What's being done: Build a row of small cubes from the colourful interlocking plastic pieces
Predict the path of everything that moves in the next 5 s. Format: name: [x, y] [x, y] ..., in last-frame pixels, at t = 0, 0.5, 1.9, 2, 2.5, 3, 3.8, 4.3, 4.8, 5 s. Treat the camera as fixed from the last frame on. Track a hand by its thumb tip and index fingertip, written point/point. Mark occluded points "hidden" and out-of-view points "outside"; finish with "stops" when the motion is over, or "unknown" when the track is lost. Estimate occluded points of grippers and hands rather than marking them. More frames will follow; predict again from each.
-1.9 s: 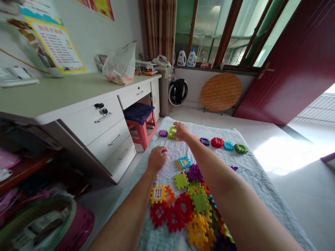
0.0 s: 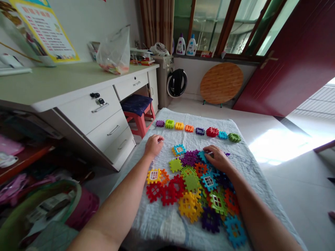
olive green solid piece: [192, 182] [192, 182] [191, 179] [192, 175] hidden hidden [209, 169] [191, 161] [189, 161] [202, 153]
right hand: [206, 155]/[202, 151] [206, 155]/[202, 152] [192, 189]/[184, 173] [196, 185]/[187, 169] [198, 171]/[189, 169] [198, 157]/[194, 154] [213, 175]/[206, 164] [190, 167]/[191, 158] [188, 168]/[190, 158] [202, 159]/[201, 149]

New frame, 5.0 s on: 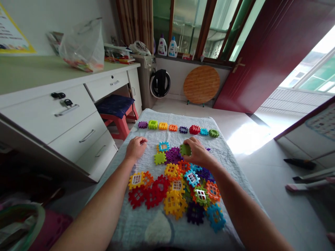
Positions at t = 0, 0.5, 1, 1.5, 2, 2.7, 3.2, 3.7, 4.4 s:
olive green solid piece: [185, 150] [216, 131] stops
lime green solid piece: [160, 158] [160, 158] [160, 158] [160, 158] [160, 158] [160, 158] [160, 158] [160, 158] [154, 124]
right hand: [185, 156]/[184, 146] [217, 134]/[216, 127] [215, 137]/[211, 130] [214, 136]/[213, 125] [210, 146]/[209, 142] [204, 153]/[201, 150] [203, 162]/[196, 153] [168, 163]/[164, 155] [156, 128]/[156, 121]

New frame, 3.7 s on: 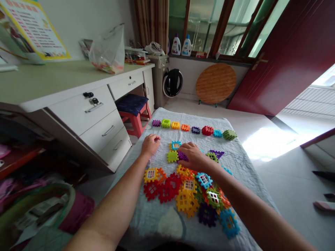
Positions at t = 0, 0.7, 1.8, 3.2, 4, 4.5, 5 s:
lime green solid piece: [172, 157] [168, 123] stops
purple square piece: hidden hidden hidden [178, 157] [181, 156] [174, 149] [159, 153]
left hand: [157, 141]/[160, 140] [156, 140]/[159, 138] [157, 141]/[160, 139] [176, 153]/[178, 146] [181, 164]/[188, 153] [174, 148]/[176, 146] [161, 141]/[162, 142]
right hand: [180, 162]/[177, 154] [169, 127]/[169, 120] [170, 123]/[170, 114] [214, 152]/[210, 150] stops

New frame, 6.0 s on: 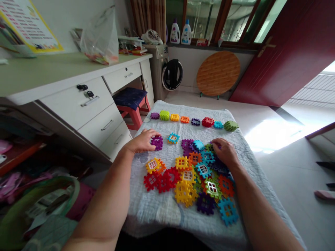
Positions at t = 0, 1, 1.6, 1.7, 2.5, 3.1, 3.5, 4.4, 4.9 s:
purple square piece: [157, 144] [154, 137] [154, 111] [155, 112] [156, 113] [155, 112] [152, 116] stops
purple window piece: [157, 142] [154, 135] [154, 110] [155, 111] [156, 112] [155, 112] [152, 116] stops
left hand: [153, 147]/[161, 137] [155, 142]/[157, 134] [153, 117]/[156, 111] [153, 117]/[157, 111] [153, 120]/[158, 115] [153, 121]/[154, 104] [144, 125]/[140, 123] [143, 128]/[140, 129] [156, 123]/[157, 118]

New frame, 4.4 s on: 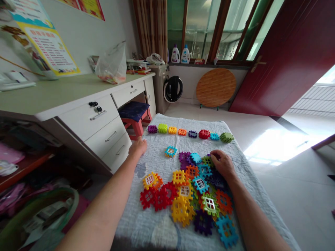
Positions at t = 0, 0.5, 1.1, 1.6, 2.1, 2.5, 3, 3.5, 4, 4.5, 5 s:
olive green window piece: [207, 161] [207, 161] [207, 161] [207, 161] [207, 161] [207, 161] [207, 161] [207, 160] [222, 153] [221, 155] [231, 136]
left hand: [144, 140]/[142, 140] [157, 134]/[157, 130] [161, 138]/[162, 132] [157, 146]/[159, 142] [157, 147]/[159, 144] stops
right hand: [212, 156]/[210, 155] [212, 156]/[210, 155] [212, 156]/[210, 155] [211, 157]/[209, 155] [210, 157]/[207, 155] [215, 157]/[209, 153] [213, 161]/[208, 156] [212, 166]/[205, 158] [222, 158]/[218, 148] [224, 160]/[218, 149] [234, 142]/[229, 133]

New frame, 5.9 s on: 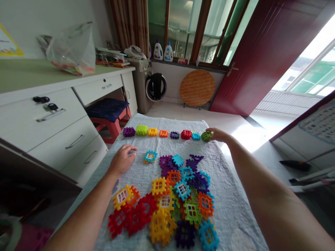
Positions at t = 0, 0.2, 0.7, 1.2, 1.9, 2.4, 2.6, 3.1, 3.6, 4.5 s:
light blue solid piece: [178, 160] [178, 160] [178, 160] [178, 160] [179, 161] [194, 153] [190, 157] [187, 168] [190, 169] [189, 172]
right hand: [211, 139]/[205, 132] [210, 139]/[205, 132] [201, 149]/[199, 140] [194, 167]/[190, 161] [180, 164]/[174, 155] [195, 155]/[192, 155] [193, 158]/[188, 154] [190, 176]/[182, 165] [190, 175]/[185, 167] [190, 180]/[182, 167]

